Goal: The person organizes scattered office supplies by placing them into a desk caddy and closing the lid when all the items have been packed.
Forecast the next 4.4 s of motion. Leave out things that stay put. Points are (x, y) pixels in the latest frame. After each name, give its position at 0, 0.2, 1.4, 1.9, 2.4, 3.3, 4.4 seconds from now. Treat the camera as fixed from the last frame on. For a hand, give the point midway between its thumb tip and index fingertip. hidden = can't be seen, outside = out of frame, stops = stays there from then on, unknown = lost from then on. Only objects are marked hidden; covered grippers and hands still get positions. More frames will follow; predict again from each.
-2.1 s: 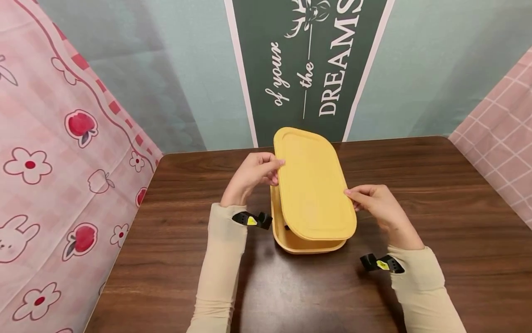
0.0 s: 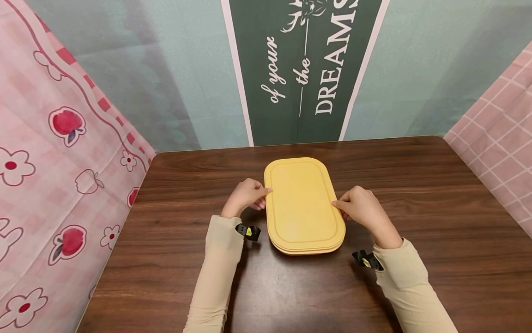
left hand: (274, 196) (274, 196) (287, 171) (305, 174) stops
right hand: (341, 209) (341, 209) (328, 175) (308, 171) (306, 171) (307, 172) (310, 203)

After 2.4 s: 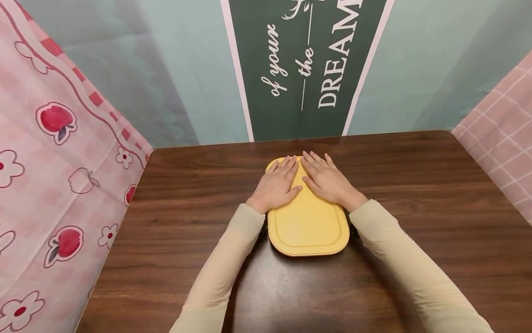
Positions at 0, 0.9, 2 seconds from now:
right hand: (309, 168) (310, 169) (313, 201)

